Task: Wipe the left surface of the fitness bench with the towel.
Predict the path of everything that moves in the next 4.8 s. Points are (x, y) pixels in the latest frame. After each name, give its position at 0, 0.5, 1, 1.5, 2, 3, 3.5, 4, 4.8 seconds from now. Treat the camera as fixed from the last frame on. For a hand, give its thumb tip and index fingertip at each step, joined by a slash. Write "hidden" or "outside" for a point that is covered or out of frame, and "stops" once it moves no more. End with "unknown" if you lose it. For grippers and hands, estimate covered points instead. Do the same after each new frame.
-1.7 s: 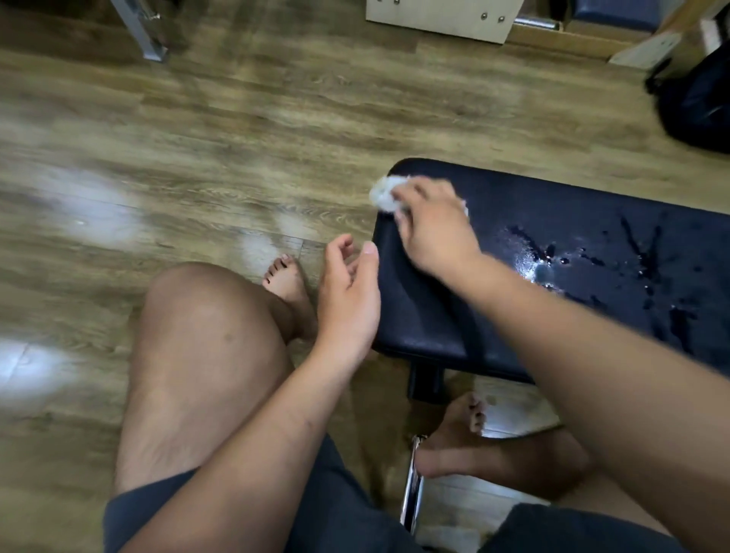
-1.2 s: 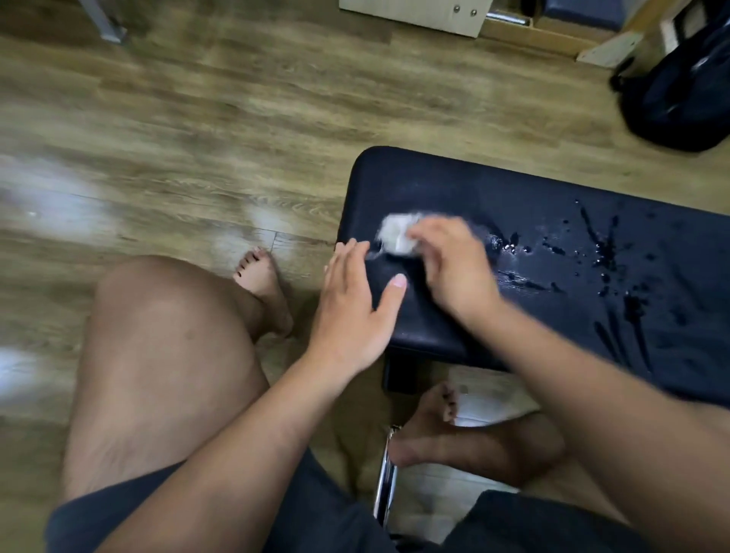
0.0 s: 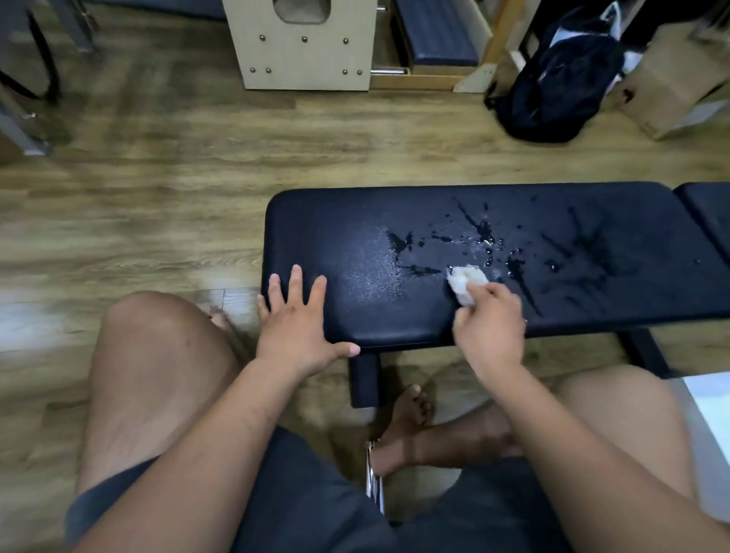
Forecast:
small white towel: (467, 283) (446, 277) (341, 309) (362, 263) (449, 228) (360, 317) (377, 183) (348, 286) (453, 280)
left hand: (358, 344)/(320, 273) (358, 345)/(320, 275) (353, 343)/(319, 276) (355, 346)/(320, 277) (357, 348)/(320, 277) (357, 342)/(311, 269) (358, 341)/(314, 273) (356, 342)/(313, 273) (324, 351)/(287, 290)
right hand: (462, 317)/(460, 301) (468, 301)/(458, 290) (374, 326)/(358, 313) (371, 286)/(365, 278) (442, 245)/(440, 237) (390, 338)/(370, 326) (396, 198)/(381, 188) (384, 277)/(366, 272) (437, 297)/(441, 287)

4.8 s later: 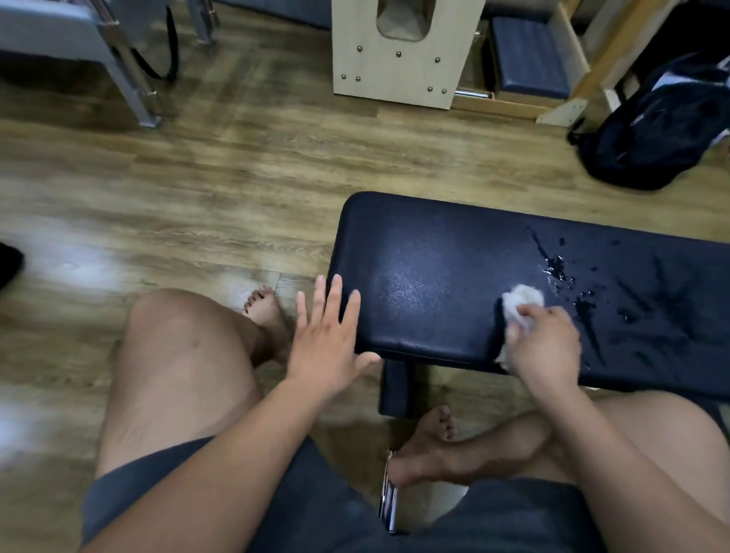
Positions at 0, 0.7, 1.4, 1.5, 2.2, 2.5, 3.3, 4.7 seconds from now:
small white towel: (520, 308) (531, 308) (450, 296) (533, 300) (401, 305) (518, 313) (497, 236) (483, 203)
left hand: (378, 349)/(355, 283) (343, 358)/(343, 315) (355, 355)/(355, 312) (361, 354)/(362, 310) (355, 355)/(347, 318) (366, 348)/(356, 315) (358, 351)/(346, 310) (363, 342)/(367, 277)
right hand: (500, 321)/(504, 312) (533, 324)/(535, 312) (472, 314)/(467, 302) (537, 319)/(534, 306) (421, 340)/(420, 329) (507, 334)/(516, 328) (490, 248)/(497, 247) (485, 213)/(494, 207)

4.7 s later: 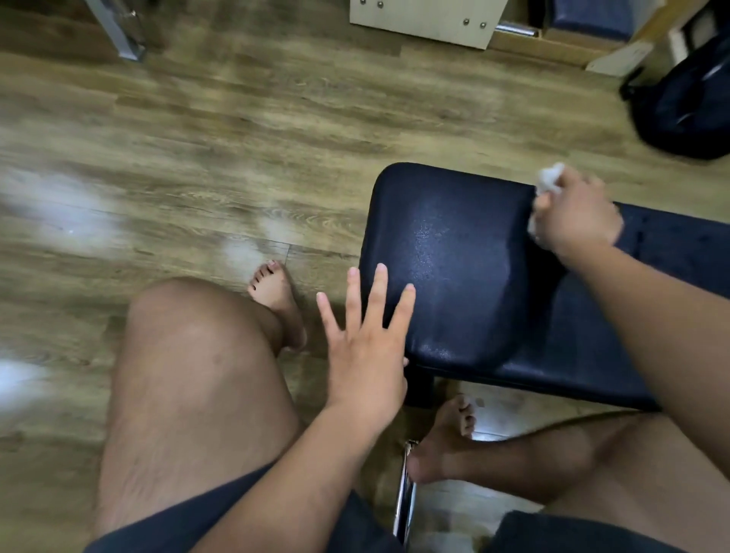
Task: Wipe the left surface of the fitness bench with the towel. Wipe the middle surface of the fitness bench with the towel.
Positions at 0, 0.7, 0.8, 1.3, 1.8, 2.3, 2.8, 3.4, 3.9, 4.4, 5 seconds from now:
small white towel: (549, 185) (470, 228) (587, 258) (401, 308) (509, 341) (478, 360) (400, 296) (602, 380) outside (607, 375) (581, 360)
left hand: (398, 355)/(408, 281) (396, 347)/(421, 283) (398, 346)/(421, 283) (396, 332)/(408, 270) (384, 327)/(389, 285) (387, 301)/(386, 281) (403, 310)/(393, 284) (528, 393)/(522, 348) (569, 399)/(546, 346) (558, 389)/(548, 341) (546, 391)/(553, 344)
right hand: (551, 199)/(561, 190) (498, 257)/(498, 247) (594, 288)/(595, 281) (427, 355)/(413, 331) (483, 384)/(498, 345) (520, 389)/(510, 361) (371, 341)/(383, 286) (602, 407)/(608, 374) outside (616, 409)/(602, 378) (572, 396)/(556, 367)

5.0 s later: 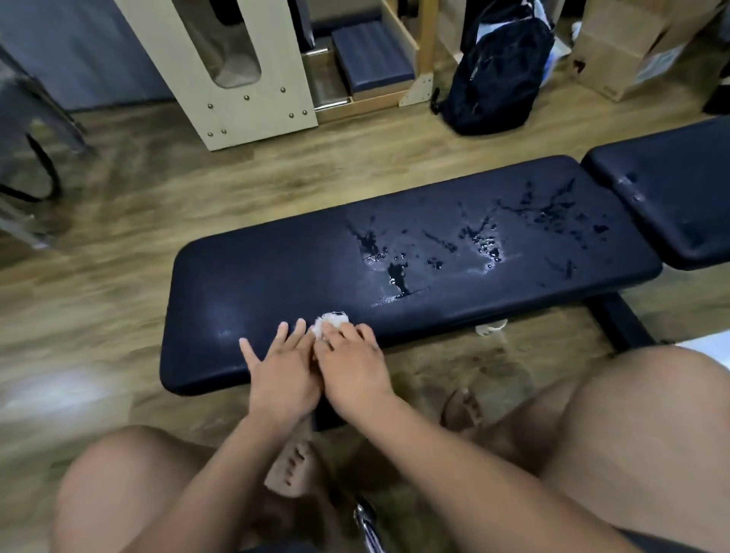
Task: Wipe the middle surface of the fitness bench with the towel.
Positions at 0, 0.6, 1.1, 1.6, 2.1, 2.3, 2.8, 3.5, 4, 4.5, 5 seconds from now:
small white towel: (330, 325) (326, 323) (357, 324) (398, 308) (457, 286) (329, 315) (412, 287) (378, 309) (398, 316) (312, 342) (409, 319)
left hand: (310, 359)/(313, 322) (304, 372)/(306, 323) (315, 339)/(297, 297) (316, 348)/(276, 282) (317, 348)/(278, 283) (312, 347)/(279, 285) (320, 350)/(285, 298) (319, 353)/(288, 309) (308, 345)/(282, 288) (291, 339)/(282, 288) (308, 346)/(284, 290)
right hand: (324, 355)/(320, 338) (329, 355)/(317, 329) (348, 343)/(348, 329) (406, 330)/(396, 320) (457, 306)/(441, 289) (337, 342)/(323, 325) (419, 303)/(416, 294) (371, 337)/(364, 314) (413, 338)/(391, 308) (327, 358)/(308, 326) (437, 351)/(418, 315)

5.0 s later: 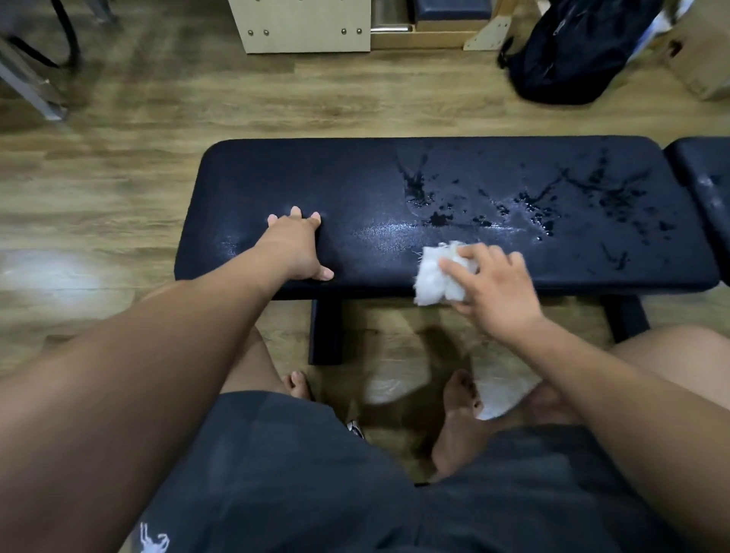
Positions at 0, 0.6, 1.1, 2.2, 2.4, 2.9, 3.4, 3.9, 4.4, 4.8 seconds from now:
small white towel: (440, 274) (472, 257) (520, 235) (410, 228) (502, 218) (447, 205) (362, 214) (388, 185) (473, 150) (437, 161)
left hand: (332, 276)/(316, 214) (331, 276)/(315, 215) (330, 280)/(314, 217) (329, 278)/(314, 214) (330, 280)/(314, 218) (329, 279)/(312, 213) (328, 278)/(321, 209) (326, 275)/(341, 209) stops
right hand: (461, 311)/(452, 271) (470, 284)/(470, 268) (523, 251)/(520, 244) (418, 244)/(399, 236) (508, 230)/(501, 224) (460, 216)/(450, 196) (375, 232)/(358, 209) (368, 205)/(376, 188) (459, 159)/(462, 159) (444, 170)/(435, 174)

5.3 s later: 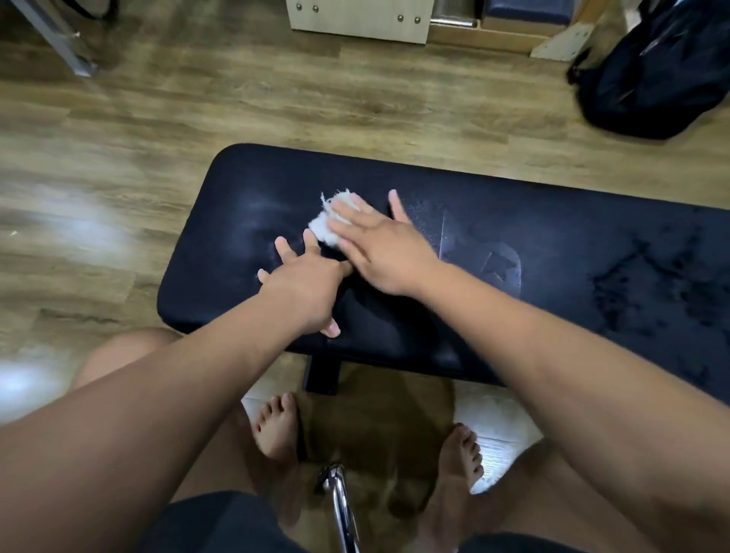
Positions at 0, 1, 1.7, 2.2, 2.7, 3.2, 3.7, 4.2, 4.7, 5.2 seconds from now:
small white towel: (335, 219) (553, 190) (453, 286) (361, 171) (330, 292) (320, 231) (265, 148) (207, 326) (279, 287) (317, 164)
left hand: (328, 331)/(357, 257) (335, 326)/(368, 243) (334, 328)/(361, 243) (277, 259)/(267, 220) (270, 243)/(275, 217) (243, 232)/(258, 199) (190, 221)/(202, 188) (214, 207)/(218, 171) (250, 255)/(240, 208) (278, 225)/(279, 185)
right hand: (362, 235)/(345, 216) (546, 203)/(550, 179) (442, 314)/(441, 275) (355, 182)/(363, 155) (316, 308)/(336, 266) (301, 262)/(323, 225) (244, 163)/(270, 135) (207, 293)/(204, 240) (275, 313)/(284, 266) (306, 198)/(324, 161)

